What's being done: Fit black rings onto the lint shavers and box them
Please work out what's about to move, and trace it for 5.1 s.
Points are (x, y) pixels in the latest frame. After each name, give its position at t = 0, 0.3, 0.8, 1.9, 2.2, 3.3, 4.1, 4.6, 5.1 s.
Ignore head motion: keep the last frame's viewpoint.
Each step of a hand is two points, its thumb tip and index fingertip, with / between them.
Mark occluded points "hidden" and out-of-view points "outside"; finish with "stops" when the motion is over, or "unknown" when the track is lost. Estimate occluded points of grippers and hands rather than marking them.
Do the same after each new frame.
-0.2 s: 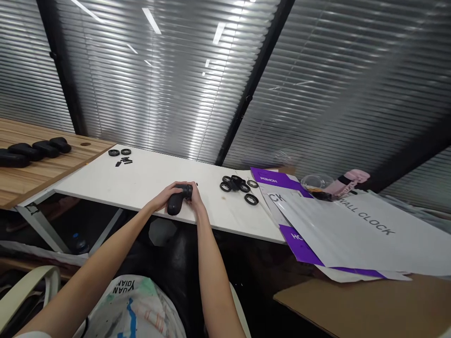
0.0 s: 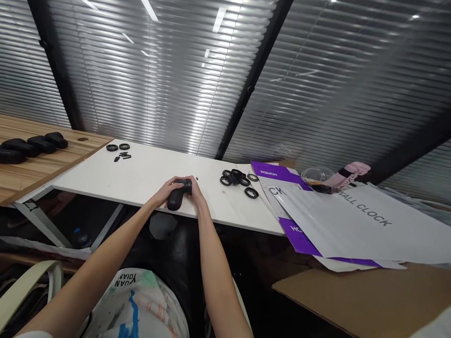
left hand: (183, 184)/(185, 183) (181, 184)/(184, 182) (183, 184)/(186, 182) (175, 177)/(178, 176) (174, 176)/(178, 174) (181, 183)/(186, 180) (180, 179)/(186, 178) (181, 179)/(185, 181) (184, 180)/(189, 179)

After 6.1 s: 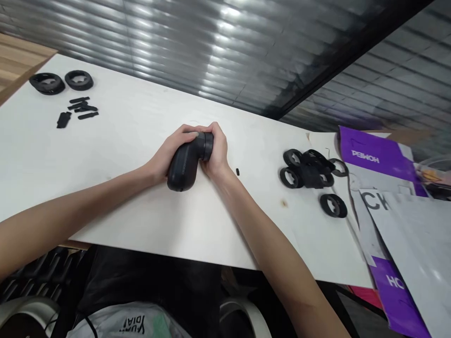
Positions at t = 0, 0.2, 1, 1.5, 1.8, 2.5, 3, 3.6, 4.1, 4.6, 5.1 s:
black lint shaver: (188, 158) (186, 161) (188, 165) (187, 171) (186, 172) (181, 169) (184, 166) (176, 145) (175, 146) (175, 147) (185, 144)
black plastic ring: (209, 146) (208, 149) (215, 153) (213, 159) (211, 159) (207, 159) (206, 157) (200, 132) (201, 136) (199, 135) (198, 133)
left hand: (196, 134)/(201, 137) (195, 134)/(201, 138) (198, 140)/(197, 133) (201, 145)/(208, 146) (198, 145)/(207, 144) (193, 140)/(202, 138) (196, 136)/(200, 136) (190, 128)/(187, 130) (188, 129)/(185, 136) (188, 131)/(187, 136) (199, 161)/(192, 121)
right hand: (205, 115)/(201, 134) (205, 119)/(200, 137) (209, 119)/(190, 124) (207, 125)/(195, 142) (203, 125)/(198, 144) (200, 135)/(205, 133) (204, 125)/(192, 132) (200, 125)/(192, 138) (194, 136)/(194, 134) (194, 142)/(196, 124) (211, 139)/(194, 124)

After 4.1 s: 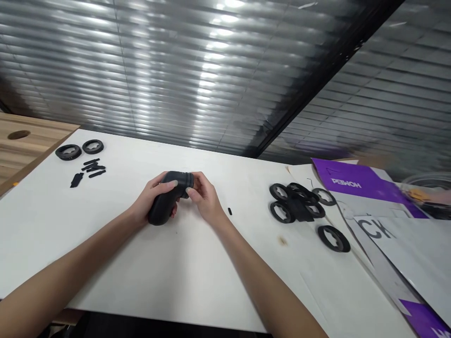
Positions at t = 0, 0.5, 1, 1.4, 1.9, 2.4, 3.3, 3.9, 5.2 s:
black lint shaver: (168, 193) (168, 195) (177, 192) stops
black plastic ring: (190, 183) (188, 182) (187, 182) (182, 185) (181, 185) (180, 192) (178, 194) stops
left hand: (178, 180)/(177, 183) (177, 183)/(178, 183) (191, 206)/(181, 171) (191, 205)/(169, 176) (193, 204)/(178, 176) (192, 207)/(185, 180) (193, 207)/(185, 181) (192, 207)/(185, 184) (188, 209)/(182, 180)
right hand: (184, 185)/(185, 181) (184, 191)/(185, 172) (196, 189)/(184, 174) (195, 187)/(177, 187) (194, 186)/(178, 182) (186, 195)/(172, 176) (172, 208)/(179, 184) (170, 206)/(179, 183) (176, 202)/(175, 183)

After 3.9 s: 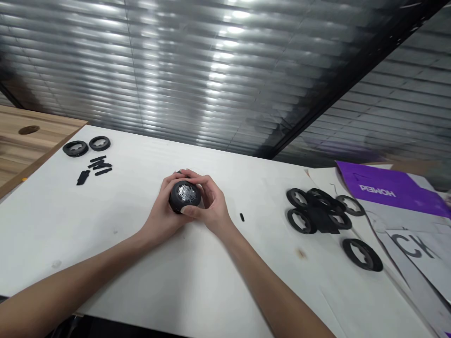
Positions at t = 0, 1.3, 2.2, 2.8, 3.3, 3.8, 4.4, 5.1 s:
black lint shaver: (185, 196) (184, 197) (184, 187) (193, 188) (195, 180) (197, 187) (196, 187) (178, 186)
black plastic ring: (185, 195) (184, 196) (182, 193) (182, 202) (177, 185) (183, 195) (179, 191) (160, 182)
dark translucent shaver cover: hidden hidden (189, 176) (206, 176) (212, 176) (213, 182) (217, 182) (239, 186)
left hand: (200, 211)/(193, 185) (196, 212)/(190, 181) (195, 208)/(189, 183) (201, 212)/(187, 170) (197, 191)/(182, 172) (199, 192)/(190, 176) (203, 204)/(189, 179) (191, 190)/(176, 177)
right hand: (177, 210)/(188, 185) (184, 206)/(183, 184) (201, 185)/(198, 170) (201, 178)/(208, 169) (202, 176)/(215, 164) (201, 173)/(209, 173) (214, 167)/(213, 181) (245, 164)/(232, 184)

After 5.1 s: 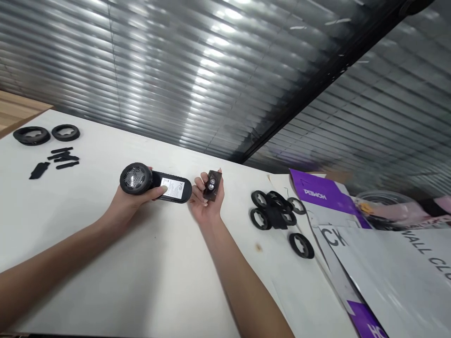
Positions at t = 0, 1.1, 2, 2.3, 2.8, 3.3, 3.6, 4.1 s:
black plastic ring: (135, 178) (144, 183) (144, 182) (144, 182) (139, 179) (141, 176) (141, 174) (140, 170)
dark translucent shaver cover: (212, 185) (212, 193) (210, 190) (210, 190) (205, 188) (198, 176) (194, 175) (192, 174)
left hand: (167, 187)/(153, 174) (173, 193)/(158, 185) (174, 192)/(160, 185) (173, 194)/(159, 186) (171, 187)/(155, 186) (171, 188)/(160, 183) (172, 189)/(162, 177) (171, 189)/(161, 177)
right hand: (218, 165)/(206, 184) (220, 161)/(209, 188) (220, 161)/(207, 183) (220, 161)/(207, 182) (221, 159)/(202, 176) (213, 160)/(196, 170) (205, 163)/(195, 167) (197, 170)/(199, 168)

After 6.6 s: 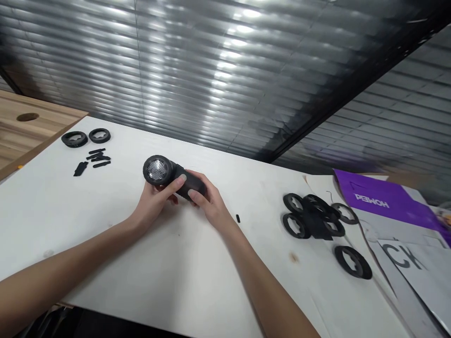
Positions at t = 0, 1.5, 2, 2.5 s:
black lint shaver: (174, 177) (181, 214) (172, 222) (187, 198)
black plastic ring: (157, 170) (198, 201) (175, 203) (196, 169)
dark translucent shaver cover: (191, 186) (175, 238) (168, 248) (187, 216)
left hand: (187, 177)/(180, 181) (181, 218)/(192, 196) (170, 205)/(182, 194) unknown
right hand: (186, 188)/(184, 175) (202, 220)/(181, 197) (189, 214)/(180, 196) (201, 211)/(187, 184)

